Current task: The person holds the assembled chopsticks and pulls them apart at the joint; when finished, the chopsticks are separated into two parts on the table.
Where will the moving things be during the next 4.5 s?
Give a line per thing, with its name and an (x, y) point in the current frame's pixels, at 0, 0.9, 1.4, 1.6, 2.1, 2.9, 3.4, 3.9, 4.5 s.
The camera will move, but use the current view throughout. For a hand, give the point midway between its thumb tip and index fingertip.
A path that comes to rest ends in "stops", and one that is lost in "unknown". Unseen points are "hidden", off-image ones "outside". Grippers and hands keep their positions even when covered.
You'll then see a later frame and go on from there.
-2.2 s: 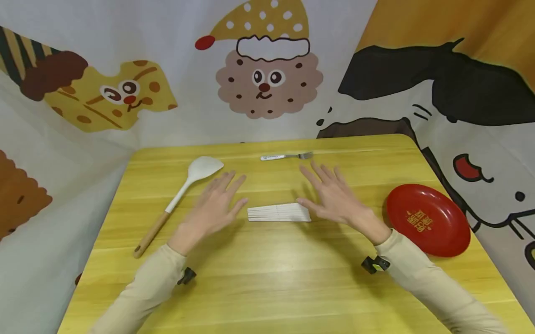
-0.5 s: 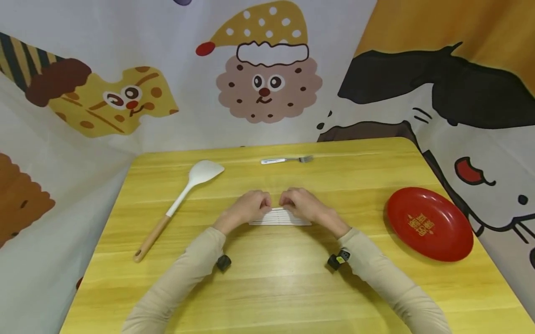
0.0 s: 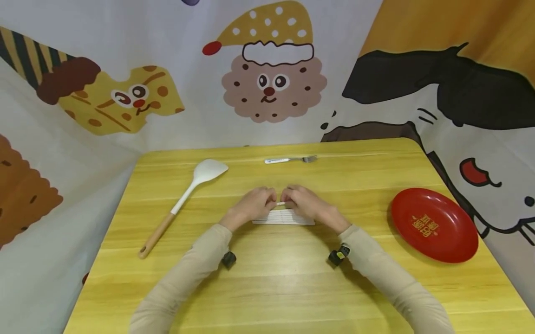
white chopstick tip half: (268, 204) (229, 184) (243, 174) (250, 169) (261, 170) stops
white chopstick handle half: (296, 203) (307, 183) (313, 172) (312, 168) stops
left hand: (277, 204) (240, 185) (248, 174) (255, 169) (268, 169) (270, 167) (265, 178) (272, 199) (274, 209)

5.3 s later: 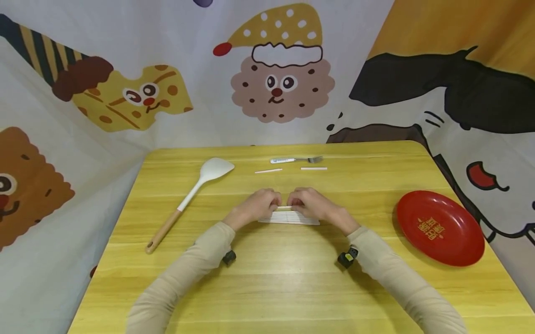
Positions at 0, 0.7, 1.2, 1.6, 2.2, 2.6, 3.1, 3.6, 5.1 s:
white chopstick tip half: (272, 207) (272, 193) (269, 193) (261, 185) (251, 174) (269, 175) stops
white chopstick handle half: (300, 207) (300, 193) (296, 193) (339, 174) (324, 171) (317, 174) stops
left hand: (280, 207) (284, 196) (279, 196) unknown
right hand: (291, 208) (290, 195) (285, 195) (329, 175) (319, 170) (311, 172) (310, 176) (310, 175) (299, 196)

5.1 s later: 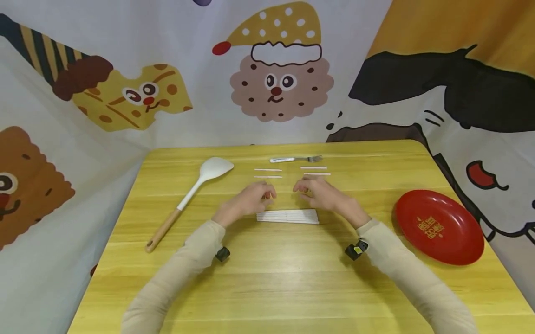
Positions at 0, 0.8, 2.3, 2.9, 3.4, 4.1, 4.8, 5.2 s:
white chopstick tip half: (271, 212) (271, 211) (258, 194) (247, 180) (265, 177) (269, 183) stops
white chopstick handle half: (301, 211) (299, 211) (306, 191) (325, 175) (318, 176) (317, 179) stops
left hand: (275, 201) (281, 211) (258, 195) (255, 180) (270, 177) (274, 183) stops
right hand: (298, 195) (291, 212) (306, 188) (321, 173) (315, 174) (313, 177) stops

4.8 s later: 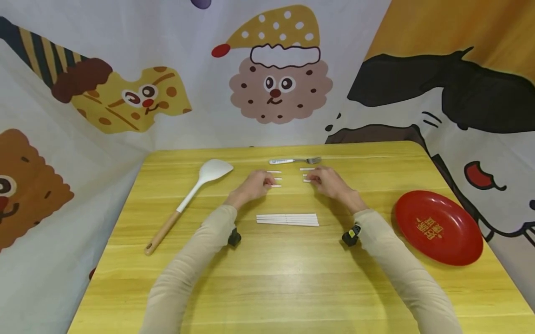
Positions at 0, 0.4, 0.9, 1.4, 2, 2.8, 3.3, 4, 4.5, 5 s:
white chopstick tip half: (272, 215) (272, 215) (272, 215) (272, 215) (272, 215) (272, 209) (272, 201) (236, 187) (258, 183) (267, 190)
white chopstick handle half: (301, 214) (301, 214) (301, 214) (301, 214) (301, 215) (300, 209) (317, 201) (341, 190) (325, 184) (319, 189)
left hand: (274, 186) (274, 186) (274, 186) (274, 205) (281, 214) (283, 210) (286, 203) (245, 188) (265, 184) (274, 191)
right hand: (310, 181) (312, 182) (308, 182) (302, 199) (293, 214) (293, 210) unknown

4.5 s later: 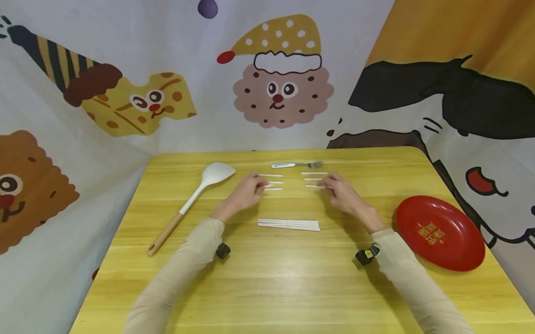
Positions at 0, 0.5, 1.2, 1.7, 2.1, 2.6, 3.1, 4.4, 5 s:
white chopstick tip half: (260, 186) (269, 193) stops
white chopstick tip half: (273, 220) (273, 220) (273, 220) (273, 220) (273, 220) (273, 220) (273, 221) hidden (256, 193)
white chopstick handle half: (303, 222) (303, 222) (303, 222) (303, 222) (303, 222) (303, 222) (302, 220) hidden (332, 195)
left hand: (266, 187) (276, 194) (278, 196) (278, 196) (277, 200) (282, 216) (282, 219) unknown
right hand: (324, 187) (315, 193) (314, 195) (314, 195) (308, 194) (300, 210) (294, 222) unknown

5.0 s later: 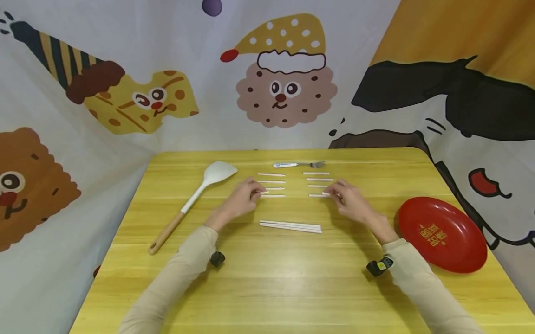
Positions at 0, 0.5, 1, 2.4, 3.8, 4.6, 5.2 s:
white chopstick tip half: (257, 193) (271, 200) stops
white chopstick handle half: (334, 195) (324, 201) (325, 203) hidden (326, 204) stops
white chopstick tip half: (275, 222) (275, 222) (275, 222) (275, 222) (277, 210) (271, 204) (261, 200)
white chopstick handle half: (306, 225) (306, 225) (306, 225) (306, 225) (304, 211) (308, 205) (329, 202)
left hand: (263, 193) (278, 202) (280, 203) (282, 216) (289, 212) (278, 204) (268, 202)
right hand: (330, 195) (319, 201) (318, 202) (305, 212) (297, 213) (303, 205) (324, 202)

